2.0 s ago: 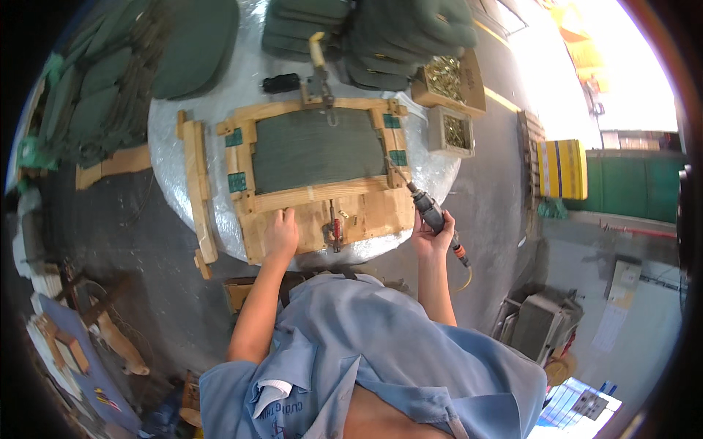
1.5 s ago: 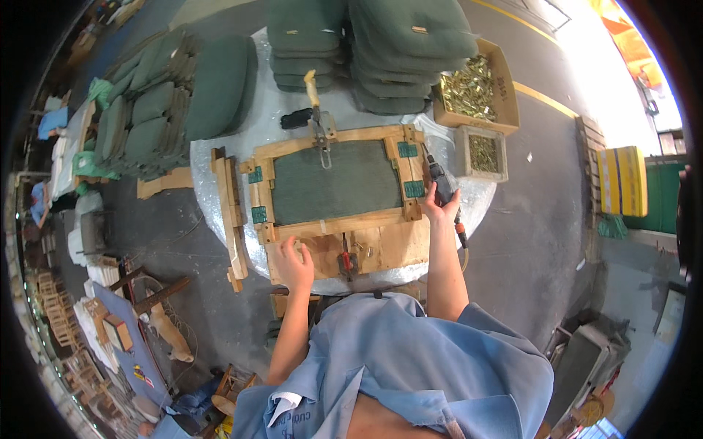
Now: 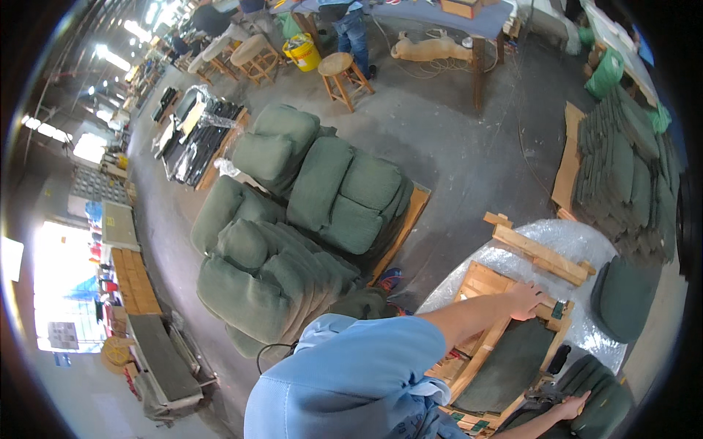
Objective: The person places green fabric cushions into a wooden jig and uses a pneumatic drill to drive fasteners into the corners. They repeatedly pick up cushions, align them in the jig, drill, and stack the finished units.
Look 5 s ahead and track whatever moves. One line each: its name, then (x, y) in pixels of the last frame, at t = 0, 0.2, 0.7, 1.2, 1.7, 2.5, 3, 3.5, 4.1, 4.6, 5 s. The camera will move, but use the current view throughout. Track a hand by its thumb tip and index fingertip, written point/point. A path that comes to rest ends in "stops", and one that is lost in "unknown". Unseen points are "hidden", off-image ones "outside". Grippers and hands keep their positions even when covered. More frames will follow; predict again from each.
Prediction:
green cushion with brass brackets: (507, 368) (507, 368) (507, 368) (507, 368) (507, 368) (513, 366) (511, 358) (509, 364) (491, 401) outside (531, 431)
red-handled toggle clamp: (453, 353) (453, 353) (453, 353) (447, 347) (438, 342) stops
left hand: (533, 315)/(543, 296) (482, 295)/(493, 282) (340, 275)/(339, 273) (356, 278)/(354, 275) (375, 273)/(370, 271) (357, 280)/(357, 279) (355, 291)/(353, 287) (344, 283)/(343, 282) (432, 295)/(461, 290) (469, 378)/(491, 371) (463, 306)/(466, 350)
right hand: (589, 394)/(581, 392) (595, 397)/(583, 407) (512, 375)/(517, 380) (482, 354)/(474, 352) (468, 323)/(480, 320) (483, 353)/(492, 357) (497, 383)/(498, 362) (505, 383)/(499, 374) (429, 422)/(440, 397) outside/(515, 429) (520, 434)/(532, 428)

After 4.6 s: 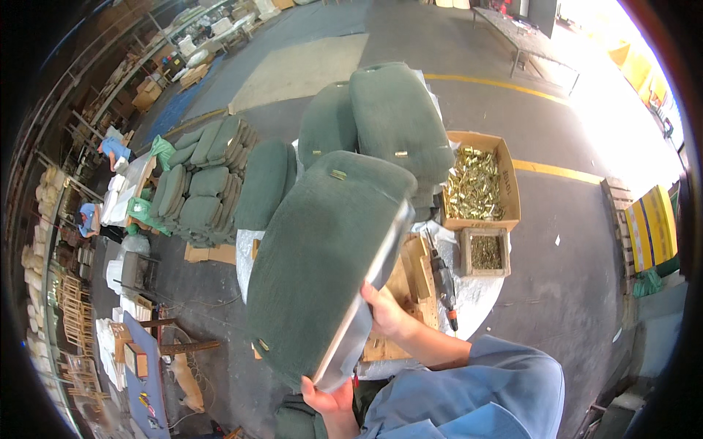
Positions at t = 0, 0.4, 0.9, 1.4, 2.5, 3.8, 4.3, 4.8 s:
green cushion with brass brackets: (324, 263) (332, 253) (240, 232) (281, 113) (316, 146) stops
green cushion: (264, 183) (264, 183) (264, 183) (264, 183) (257, 191) (330, 350) (305, 363) (387, 296)
left hand: (295, 380)/(301, 350) (299, 372)/(327, 351) (253, 317)/(260, 302) (256, 152)/(258, 150) (248, 219)/(251, 228) (267, 397)/(255, 368) (264, 367)/(261, 356) (299, 297)/(282, 284)
right hand: (358, 287)/(343, 272) (306, 305)/(300, 295) (337, 252)/(320, 241) (381, 301)/(386, 293) (381, 299)/(386, 292) (445, 322)/(427, 308) (368, 392)/(383, 363) (447, 335)/(444, 326)

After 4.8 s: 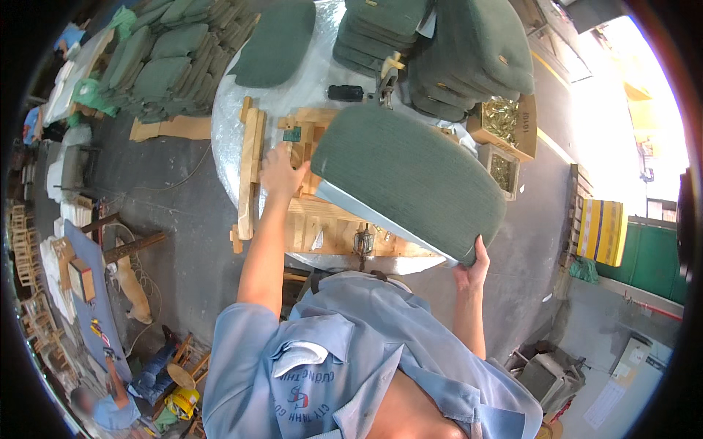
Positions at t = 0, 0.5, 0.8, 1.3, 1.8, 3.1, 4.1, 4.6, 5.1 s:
green cushion: (409, 184) (378, 171) (371, 163) (380, 164) (370, 166) stops
hinged wooden jig flap: (449, 157) (449, 157) (449, 157) (450, 164) (447, 168) (437, 171) stops
sliding wooden jig rail: (365, 215) (365, 215) (365, 215) (365, 215) (365, 215) (365, 215) (367, 217) (370, 211) (376, 203)
left hand: (303, 168)/(282, 150) (280, 175)/(270, 173) (291, 181)/(273, 169) (434, 158)/(431, 142) (423, 155)/(420, 144) (333, 126)/(329, 107) (346, 223)/(347, 207) (341, 219)/(345, 202) (349, 212)/(363, 191)
right hand: (477, 240)/(468, 230) (442, 193)/(441, 182) (433, 176)/(432, 185) (442, 160)/(444, 169) (445, 170)/(443, 179) (415, 131)/(417, 126) (349, 275)/(353, 276) (354, 262)/(357, 264) (352, 262)/(356, 264)

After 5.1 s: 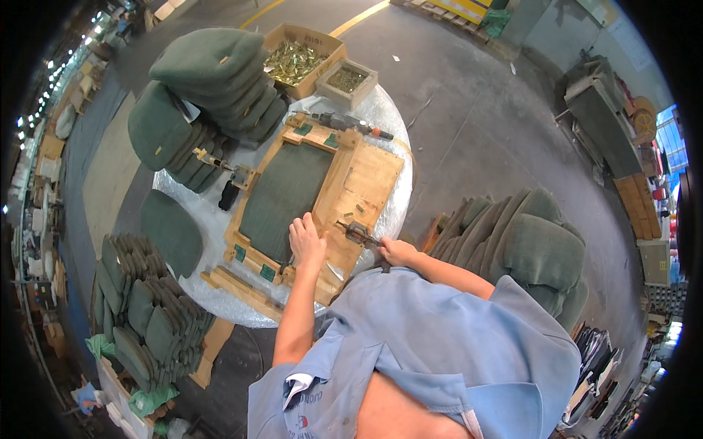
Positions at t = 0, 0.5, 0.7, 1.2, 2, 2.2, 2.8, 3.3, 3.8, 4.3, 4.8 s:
curved wooden press bar: (244, 293) (244, 293) (244, 293) (244, 293) (244, 293) (244, 293) (244, 293) (244, 293) (244, 293) (253, 298) (255, 258)
red-handled toggle clamp: (359, 234) (360, 234) (361, 233) (339, 227) (352, 231) stops
left hand: (324, 234)/(309, 215) (327, 239)/(310, 226) (324, 235)/(300, 217) (325, 240)/(299, 217) (255, 229)/(235, 226) (262, 234)/(243, 229) (237, 216)/(238, 224) (237, 214)/(239, 223) (236, 210)/(239, 217) (266, 289)/(250, 302) (245, 263)/(246, 259)
right hand: (377, 250)/(383, 247) (379, 250)/(384, 248) (380, 249)/(386, 246) (327, 225)/(338, 226) (313, 124)/(321, 120) (320, 136)/(328, 133) (268, 138)/(267, 134) (273, 148)/(278, 145) (196, 160)/(199, 152) (195, 151)/(197, 147) (194, 152)/(196, 149)

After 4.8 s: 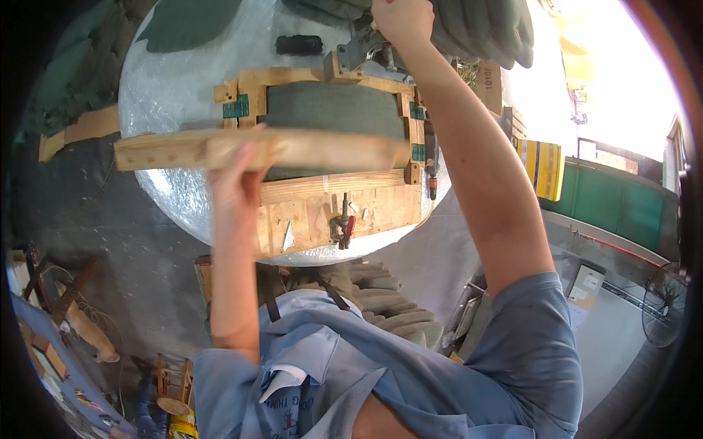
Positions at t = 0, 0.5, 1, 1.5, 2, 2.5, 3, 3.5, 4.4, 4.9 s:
curved wooden press bar: (261, 150) (333, 104) (341, 101) (346, 99) (338, 96) (337, 101) (339, 100) (337, 101) (344, 97) (344, 97)
yellow-handled toggle clamp: (365, 44) (359, 47) (376, 54) (366, 46) (375, 52) (369, 54) stops
left hand: (243, 139)/(238, 126) (382, 95)/(345, 91) (402, 136)/(378, 103) (340, 110)/(330, 83) (324, 108)/(321, 80) (330, 111)/(325, 89) (327, 112)/(320, 91) (326, 111)/(319, 87) (277, 89)/(252, 77) (212, 120)/(206, 135)
right hand: outside outside outside outside outside outside outside/(352, 1) (342, 6)/(347, 12) (406, 54)/(396, 52) (417, 124)/(415, 128)

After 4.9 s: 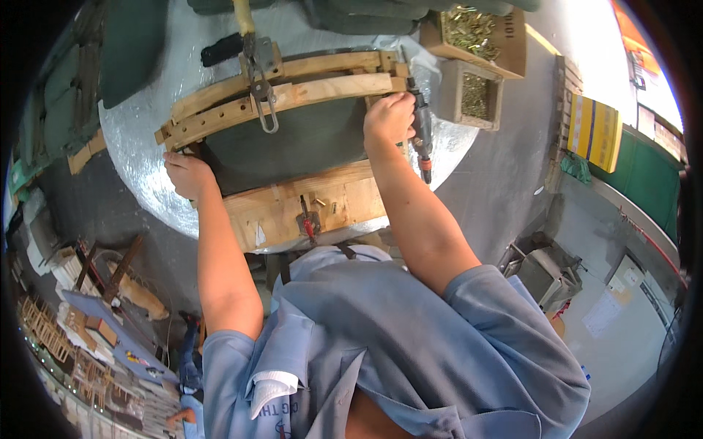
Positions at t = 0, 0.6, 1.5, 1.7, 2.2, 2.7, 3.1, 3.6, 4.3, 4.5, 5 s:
pneumatic drill: (422, 126) (422, 126) (422, 126) (422, 126) (422, 126) (422, 126) (422, 126) (422, 126) (422, 126) (422, 126) (413, 111)
small brass bracket: (334, 207) (334, 207) (345, 192) (366, 195) (376, 148) (358, 107) (364, 98) (363, 98) (364, 97) (361, 98) hidden
small brass bracket: (320, 202) (320, 202) hidden hidden (295, 187) (267, 171) (227, 151) (216, 145) (187, 150) (186, 153) hidden
left hand: (167, 158)/(176, 160) (169, 146)/(171, 152) (317, 204)/(305, 200) (319, 205)/(305, 197) (321, 195)/(310, 193) (264, 174)/(273, 174) (222, 154)/(221, 157) (218, 153)/(214, 152) (199, 147)/(191, 151) (195, 147)/(188, 152) (301, 201)/(301, 199)
right hand: (399, 94)/(401, 97) (390, 92)/(399, 91) (340, 203)/(346, 190) (365, 197)/(367, 186) (383, 143)/(370, 140) (360, 115)/(362, 112) (368, 96)/(364, 100) (364, 98)/(373, 101) (360, 100)/(371, 102) (365, 100)/(370, 101) (405, 132)/(423, 113)

